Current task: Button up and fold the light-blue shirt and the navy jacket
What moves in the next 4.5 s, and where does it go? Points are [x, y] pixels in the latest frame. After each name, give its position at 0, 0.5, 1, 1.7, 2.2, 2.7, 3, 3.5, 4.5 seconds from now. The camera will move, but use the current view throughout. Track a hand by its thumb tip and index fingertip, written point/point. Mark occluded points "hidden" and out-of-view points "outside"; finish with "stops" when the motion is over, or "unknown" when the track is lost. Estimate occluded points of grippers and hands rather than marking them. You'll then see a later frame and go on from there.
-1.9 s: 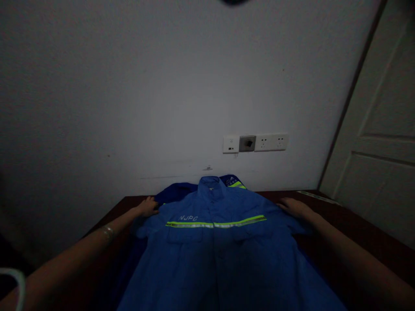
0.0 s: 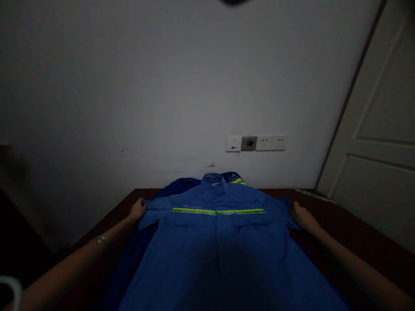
light-blue short-sleeved shirt: [218, 240] [216, 236] [216, 234] [216, 231] stops
left hand: [147, 203]/[145, 203] [175, 184]/[172, 181] [203, 176]/[202, 172] [210, 181]/[210, 176] [208, 180]/[210, 176] [210, 181]/[209, 181] [210, 181]/[211, 176] [213, 181]/[214, 179] [207, 173]/[202, 175]
right hand: [291, 209]/[292, 210] [255, 182]/[254, 183] [221, 176]/[221, 173] [218, 179]/[216, 177] [221, 180]/[218, 175] [222, 181]/[222, 180] [224, 179]/[222, 179] [225, 179]/[224, 179] [215, 179]/[214, 179]

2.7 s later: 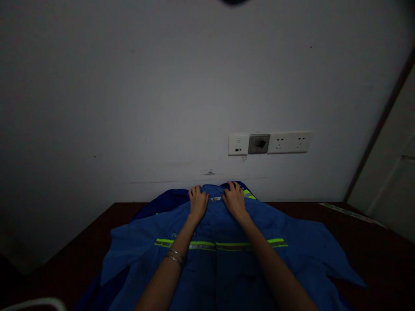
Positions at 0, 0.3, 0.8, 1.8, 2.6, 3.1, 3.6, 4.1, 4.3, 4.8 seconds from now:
left hand: [208, 195]/[206, 193] [208, 195]/[208, 188] [212, 195]/[212, 193] [202, 186]/[197, 189] [194, 195]/[196, 197] [206, 196]/[202, 192] [203, 191]/[203, 191] [203, 187]/[203, 187] stops
right hand: [224, 194]/[223, 192] [226, 192]/[224, 192] [227, 193]/[226, 193] [214, 193]/[213, 193] [217, 190]/[214, 188] [216, 190]/[213, 189] [211, 205]/[209, 210] [199, 218]/[202, 215] [200, 217]/[205, 214] [223, 195]/[223, 192]

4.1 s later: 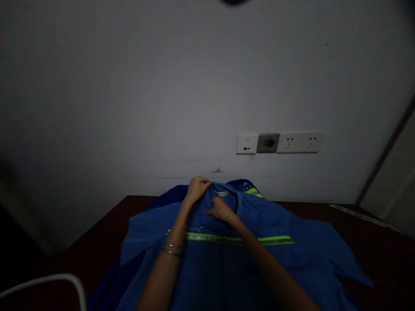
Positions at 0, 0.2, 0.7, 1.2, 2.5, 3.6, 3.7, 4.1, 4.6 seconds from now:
left hand: [211, 183]/[211, 183] [211, 183]/[212, 183] [212, 184]/[212, 184] [228, 204]/[229, 207] unknown
right hand: [207, 213]/[210, 210] [209, 211]/[212, 209] [231, 192]/[231, 189] [233, 189]/[232, 189] [234, 188]/[234, 187] [238, 183]/[237, 183] [238, 183]/[237, 183] [236, 183]/[235, 184] [235, 183]/[234, 184]

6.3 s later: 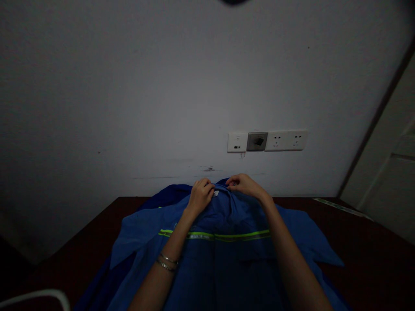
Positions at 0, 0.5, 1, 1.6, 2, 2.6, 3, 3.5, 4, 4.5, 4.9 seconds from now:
left hand: [213, 190]/[215, 188] [213, 189]/[215, 188] [215, 188]/[217, 186] [206, 190]/[206, 185] [197, 191]/[198, 189] [197, 188]/[197, 187] [199, 188]/[199, 190] [202, 190]/[203, 190] [211, 208]/[215, 206] [213, 212]/[217, 209] [208, 217]/[209, 218]
right hand: [229, 188]/[225, 188] [231, 188]/[227, 181] [227, 186]/[227, 181] [231, 190]/[228, 189] [231, 188]/[229, 188] [229, 188]/[228, 186] [230, 184]/[229, 188] [227, 185]/[226, 188] [224, 202]/[221, 202] [228, 223]/[222, 221] [229, 226]/[221, 221]

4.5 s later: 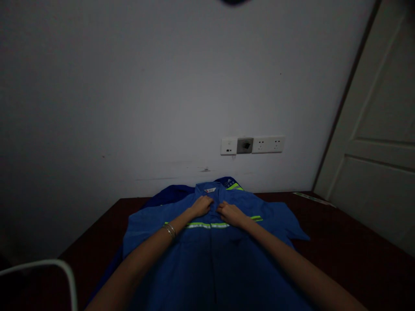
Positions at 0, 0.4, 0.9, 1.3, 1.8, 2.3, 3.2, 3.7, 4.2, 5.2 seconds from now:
light-blue short-sleeved shirt: [212, 251] [212, 252] [212, 254] [213, 258] [212, 260] [212, 255] [211, 253] [212, 254] [213, 256] [211, 263]
left hand: [209, 208]/[213, 204] [206, 211]/[206, 212] [203, 217]/[209, 214] [211, 236]/[213, 220] [173, 214]/[173, 208] [150, 210]/[149, 210] [147, 209]/[146, 210] unknown
right hand: [222, 215]/[218, 214] [223, 217]/[217, 214] [216, 224]/[212, 213] [216, 233]/[213, 219] [250, 215]/[246, 205] [267, 196]/[264, 198] [259, 192]/[263, 193] [282, 200]/[285, 202] [192, 222]/[189, 217] [134, 245]/[130, 239]

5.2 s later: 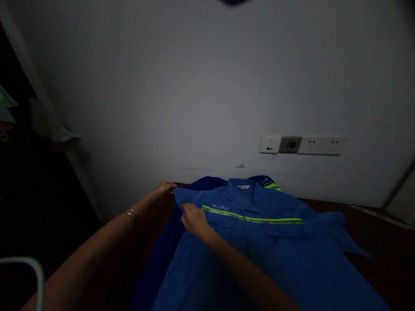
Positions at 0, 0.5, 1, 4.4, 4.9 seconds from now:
left hand: [178, 186]/[177, 187] [174, 188]/[175, 186] [175, 192]/[176, 189] [294, 210]/[292, 217] [312, 212]/[311, 225]
right hand: [185, 214]/[182, 209] [180, 221]/[178, 218] [176, 231]/[175, 228] unknown

